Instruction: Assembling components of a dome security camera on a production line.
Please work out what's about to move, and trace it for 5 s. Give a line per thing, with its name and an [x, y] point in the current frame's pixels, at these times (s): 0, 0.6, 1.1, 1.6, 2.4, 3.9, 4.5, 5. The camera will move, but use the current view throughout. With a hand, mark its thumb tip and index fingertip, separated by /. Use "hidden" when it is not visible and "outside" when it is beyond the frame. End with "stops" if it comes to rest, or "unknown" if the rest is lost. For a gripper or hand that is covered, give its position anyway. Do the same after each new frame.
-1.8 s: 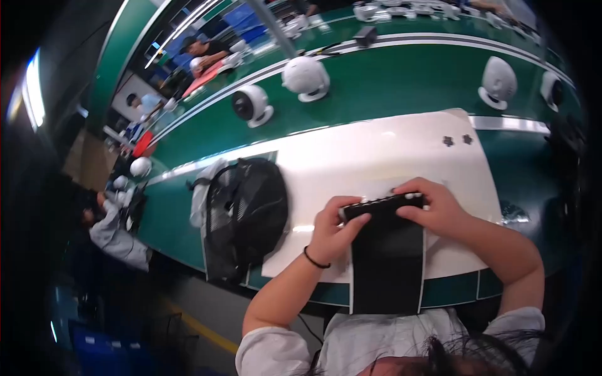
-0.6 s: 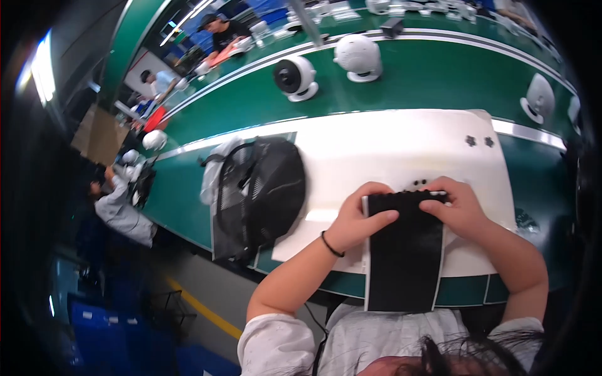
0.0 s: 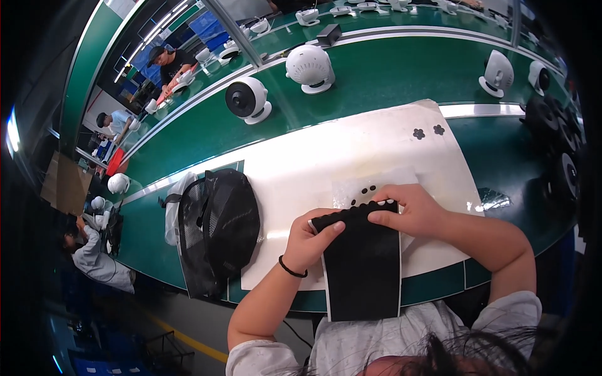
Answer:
black sheet of adhesive foot pads: [362, 263] [322, 260] [286, 257] [316, 278] [413, 294] [422, 280] [422, 275] [416, 277]
white dome camera: [309, 68] [309, 68] [311, 63] [346, 77] [436, 210] [421, 198] stops
left hand: [340, 226]/[342, 212] [314, 225]/[323, 212] [287, 220]/[293, 213] [310, 230]/[312, 221] [396, 275]/[405, 264] [389, 257]/[395, 248] [389, 266]/[404, 253] [384, 268]/[396, 255]
right hand: [373, 218]/[373, 205] [307, 112]/[313, 102] [299, 99]/[307, 84] [350, 103]/[354, 98] [453, 194]/[434, 179] [449, 253]/[444, 249] [443, 283]/[435, 295] [446, 292]/[438, 308]

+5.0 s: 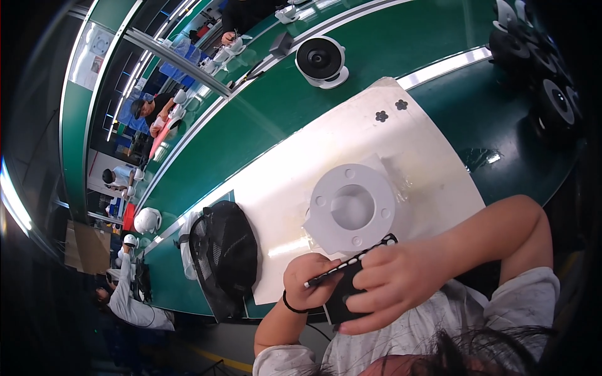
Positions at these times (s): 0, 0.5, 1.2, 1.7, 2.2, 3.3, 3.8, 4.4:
black sheet of adhesive foot pads: [350, 287] [358, 293] [355, 292] [349, 293] [344, 290] [352, 285] [360, 276] [372, 280]
white dome camera: [351, 208] [344, 214] [335, 220] [328, 217] [324, 215] [337, 210] [345, 199] [362, 204]
left hand: [336, 276]/[337, 265] [333, 283]/[336, 274] [336, 276]/[335, 264] [334, 275]/[333, 262] [333, 271]/[329, 260] [335, 267]/[330, 257] [340, 262]/[334, 253] [346, 266]/[344, 258]
right hand: [372, 303]/[344, 324] [358, 171]/[311, 140] [324, 199]/[289, 175] [348, 236]/[338, 233] [349, 244]/[354, 242] [373, 236]/[377, 233] [411, 215]/[391, 209] [376, 189]/[380, 191]

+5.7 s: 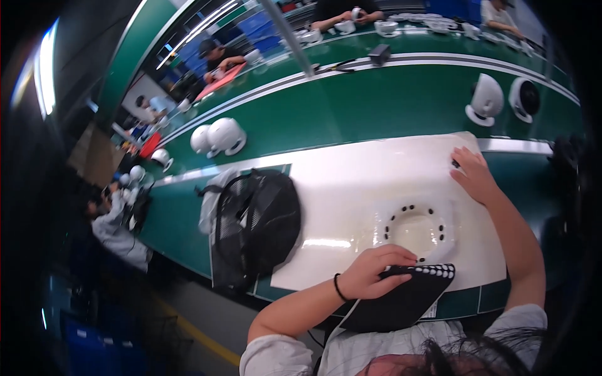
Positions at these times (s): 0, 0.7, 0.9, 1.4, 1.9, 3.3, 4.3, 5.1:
black sheet of adhesive foot pads: [400, 298] [398, 283] [405, 277] [413, 269] [417, 268] [418, 271] [414, 273] [424, 279]
left hand: [405, 276]/[411, 263] [388, 242]/[389, 231] [395, 236]/[394, 226] [402, 232]/[402, 224] [407, 232]/[408, 222] [399, 273]/[413, 265] [398, 273]/[411, 264] [406, 275]/[422, 264]
right hand: [456, 174]/[456, 155] [460, 180]/[460, 163] [463, 176]/[463, 161] [471, 164]/[467, 157] [480, 156]/[474, 151] [435, 243]/[424, 237] [422, 254]/[418, 243] [428, 258]/[427, 247]

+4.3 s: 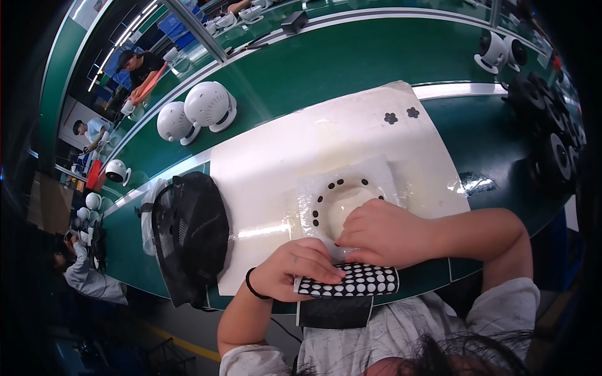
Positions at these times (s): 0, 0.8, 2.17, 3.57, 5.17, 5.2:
black sheet of adhesive foot pads: [342, 291] [357, 298] hidden hidden [321, 296] [324, 300]
white dome camera: [210, 105] [210, 105] [210, 105] [210, 105] [351, 107] [351, 124]
left hand: [319, 295]/[336, 281] [330, 296]/[349, 282] unknown
right hand: [354, 259]/[348, 243] [364, 262]/[362, 246] [360, 258]/[378, 245] [361, 256]/[380, 241] [373, 74]/[373, 58] [375, 88]/[371, 66]

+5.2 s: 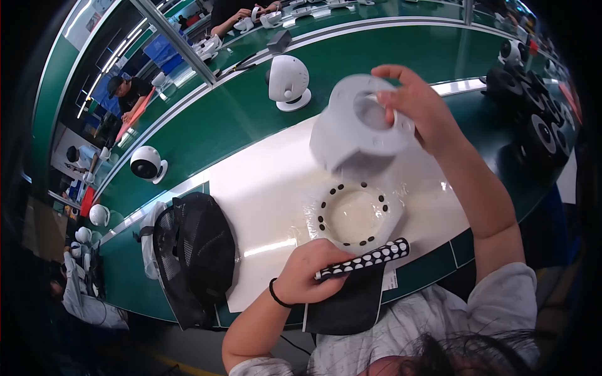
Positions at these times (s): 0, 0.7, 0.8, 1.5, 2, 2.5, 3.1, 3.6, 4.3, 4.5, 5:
black sheet of adhesive foot pads: [351, 291] [370, 319] [368, 321] [366, 333] [369, 309] [367, 306] [358, 314] [360, 315] [366, 312] [366, 311] [387, 304]
white dome camera: [361, 125] [388, 226] [388, 226] [388, 226] [388, 226] [388, 226] [362, 244] [365, 244] [379, 235] [381, 234] [396, 217]
left hand: [345, 275]/[355, 257] [349, 287]/[341, 283] [352, 286]/[345, 282] [353, 295]/[348, 283] [355, 289]/[358, 280] [353, 288]/[361, 281] [347, 292]/[353, 282] [347, 291]/[352, 282] [356, 281]/[358, 277] [357, 280]/[357, 275] [362, 284]/[355, 278]
right hand: [380, 93]/[372, 74] [396, 281]/[394, 267] [376, 291]/[375, 284] [376, 326]/[360, 333] [408, 211]/[411, 174] [405, 183]/[368, 158] [354, 215]/[332, 181] [377, 240]/[366, 233] [392, 260]/[393, 256] [399, 275]/[394, 259] [427, 278]/[429, 253]

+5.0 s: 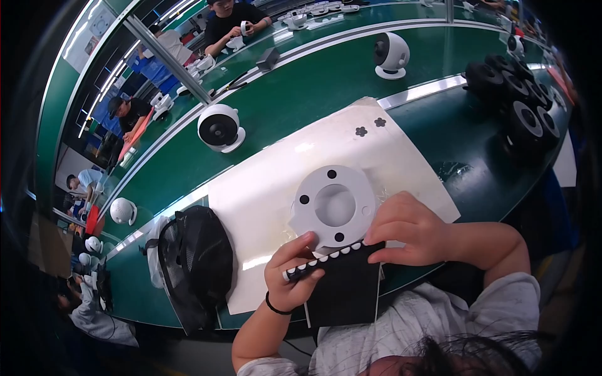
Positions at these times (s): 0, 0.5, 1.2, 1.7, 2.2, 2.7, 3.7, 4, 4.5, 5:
black sheet of adhesive foot pads: [342, 285] [349, 280] [341, 272] [345, 266] [349, 233] [376, 195] [341, 287] [336, 309] [343, 298] [346, 274]
white dome camera: [332, 207] [337, 203] [330, 196] [333, 184] [369, 45] [396, 47] stops
white dome camera: [391, 55] [391, 55] [391, 55] [391, 55] [391, 55] [391, 55] [426, 83] [367, 174] [333, 214] [333, 214]
left hand: [324, 270]/[316, 264] [329, 273]/[315, 264] [329, 259]/[312, 254] [330, 256]/[316, 244] [330, 208]/[315, 184] [352, 172]/[338, 166] [320, 257]/[315, 246] [325, 284]/[321, 278] [318, 284]/[312, 282] [318, 273]/[309, 268]
right hand: [377, 261]/[370, 237] [388, 253]/[392, 243] [372, 216]/[369, 204] [348, 167]/[344, 172] [366, 75]/[365, 73] [425, 59]/[427, 58] [431, 126]/[431, 118] [392, 152]/[387, 152] [348, 194]/[341, 166] [359, 249]/[354, 231]

